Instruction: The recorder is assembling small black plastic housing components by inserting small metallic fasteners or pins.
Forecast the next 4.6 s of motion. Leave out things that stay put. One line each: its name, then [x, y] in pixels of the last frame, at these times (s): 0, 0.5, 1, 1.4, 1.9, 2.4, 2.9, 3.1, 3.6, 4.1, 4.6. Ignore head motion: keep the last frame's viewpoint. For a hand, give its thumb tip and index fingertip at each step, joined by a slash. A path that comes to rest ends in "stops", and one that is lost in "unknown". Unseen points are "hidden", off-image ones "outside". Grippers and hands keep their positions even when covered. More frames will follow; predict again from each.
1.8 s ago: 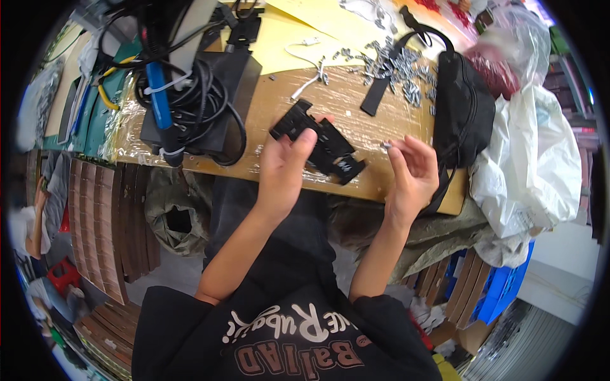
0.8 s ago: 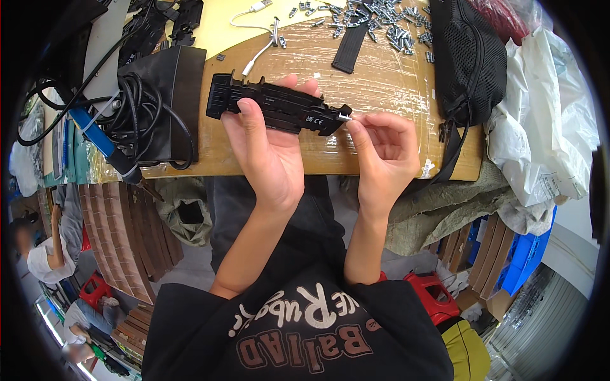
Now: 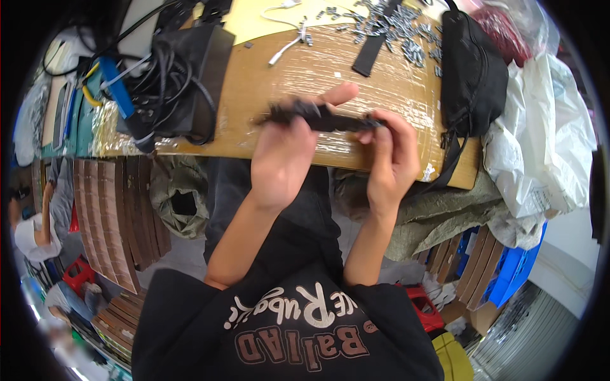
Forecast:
black plastic toy car chassis: [319, 118] [231, 248] [210, 221] [206, 222] [205, 218] [203, 217] [201, 216] [202, 215] [221, 210] [390, 207] [458, 225]
left hand: [298, 122]/[332, 93] [228, 222]/[251, 221] [197, 195]/[194, 191] [194, 195]/[191, 189] [194, 193]/[191, 187] [194, 190]/[189, 183] [191, 189]/[187, 183] [193, 189]/[189, 182] [217, 183]/[211, 176] [274, 192]/[273, 187] [283, 187]/[280, 184]
right hand: [377, 130]/[377, 114] [257, 201]/[248, 201] [218, 227]/[222, 191] [214, 229]/[221, 190] [214, 225]/[222, 188] [211, 224]/[218, 185] [210, 223]/[216, 186] [212, 223]/[218, 186] [231, 226]/[232, 190] [386, 221]/[398, 215] [454, 225]/[463, 233]

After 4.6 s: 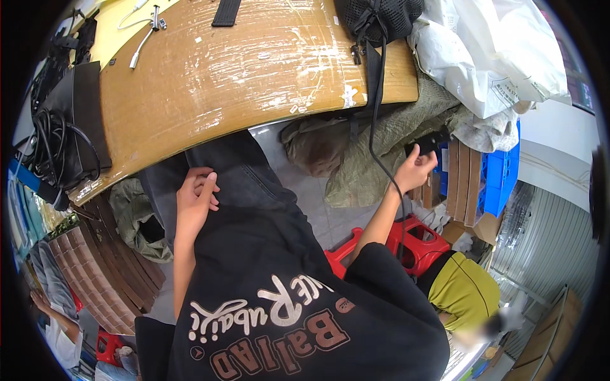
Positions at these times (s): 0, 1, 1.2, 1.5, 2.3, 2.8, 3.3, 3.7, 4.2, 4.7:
black plastic toy car chassis: hidden hidden hidden hidden hidden hidden [182, 71] [211, 69] [185, 72] [150, 81]
small silver pin: hidden hidden hidden hidden outside outside [236, 36] [230, 41] [248, 36] [226, 55]
left hand: [213, 175]/[212, 173] [199, 181]/[200, 178] [165, 188]/[168, 185] [72, 233]/[71, 232] unknown
right hand: [418, 147]/[431, 152] [360, 171]/[364, 167] [353, 173]/[357, 166] [253, 153]/[244, 144] outside outside [235, 48]/[234, 28] [238, 54]/[233, 40] [252, 44]/[264, 28] [232, 63]/[248, 45]

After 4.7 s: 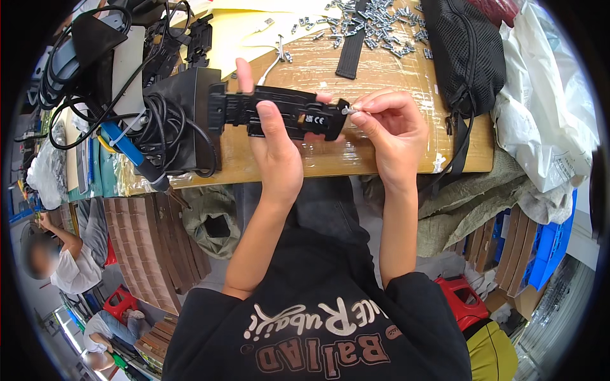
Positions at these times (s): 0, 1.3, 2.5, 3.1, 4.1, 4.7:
black plastic toy car chassis: [281, 112] [282, 123] [282, 120] [273, 284] [226, 240] [223, 233]
left hand: [260, 98]/[248, 67] [330, 122]/[307, 104] [332, 119]/[313, 98] [271, 246]/[303, 224] [212, 218]/[208, 212] [210, 213]/[205, 206]
right hand: [353, 118]/[369, 106] [352, 116]/[367, 111] [351, 112]/[354, 102] [299, 236]/[289, 226] [233, 242]/[234, 237] [230, 237]/[231, 232]

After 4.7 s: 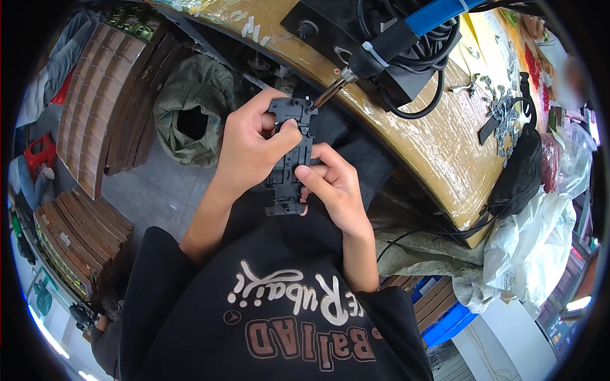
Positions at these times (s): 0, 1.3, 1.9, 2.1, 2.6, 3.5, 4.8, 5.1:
black plastic toy car chassis: [290, 158] [401, 194] [436, 283] hidden hidden hidden hidden hidden
black plastic toy car chassis: hidden hidden hidden hidden hidden [465, 154] [464, 180] [464, 179]
left hand: [293, 125]/[293, 112] outside unknown
right hand: [300, 170]/[296, 163] [403, 204]/[406, 204] [433, 279]/[428, 280] [426, 259]/[424, 262] [413, 241]/[415, 236] [487, 156]/[487, 156] [488, 181]/[491, 175] [487, 178]/[489, 171]

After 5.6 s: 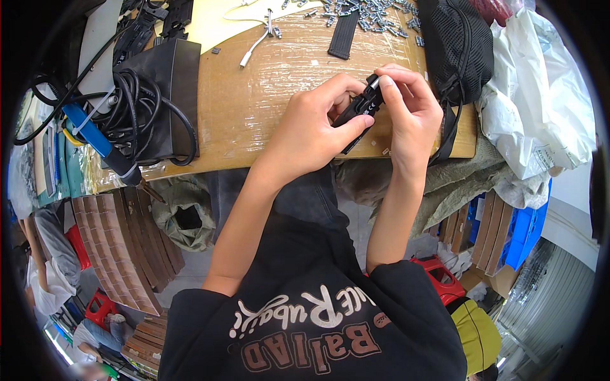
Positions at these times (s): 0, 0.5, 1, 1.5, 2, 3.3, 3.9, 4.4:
black plastic toy car chassis: [358, 112] [363, 115] [247, 260] [202, 240] [193, 237] [195, 228] [265, 204] [423, 201]
left hand: [363, 123]/[359, 98] [366, 131]/[368, 106] [251, 241]/[278, 215] [193, 217]/[186, 206] [187, 214]/[181, 202] [184, 207]/[175, 197] [248, 214]/[227, 188] unknown
right hand: [385, 80]/[384, 72] [389, 99]/[386, 82] [274, 234]/[272, 228] [216, 246]/[209, 223] unknown

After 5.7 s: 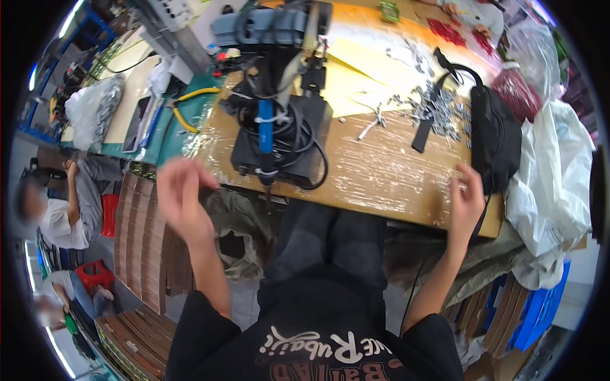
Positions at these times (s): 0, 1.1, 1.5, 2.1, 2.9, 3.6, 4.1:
black plastic toy car chassis: hidden [146, 127] [400, 173] [414, 178] [423, 185] [423, 190] [424, 190]
small silver pin: hidden [449, 156] [447, 154] [457, 170] [450, 173] [442, 165] [442, 165]
left hand: [192, 171]/[190, 162] [148, 123]/[144, 115] [413, 184]/[405, 167] [419, 194]/[414, 179] [422, 206]/[415, 192] stops
right hand: [456, 181]/[459, 168] [448, 162]/[453, 159] [448, 159]/[451, 155] [452, 172]/[457, 166] [451, 177]/[453, 169] [449, 167]/[450, 160] [449, 167]/[450, 159]

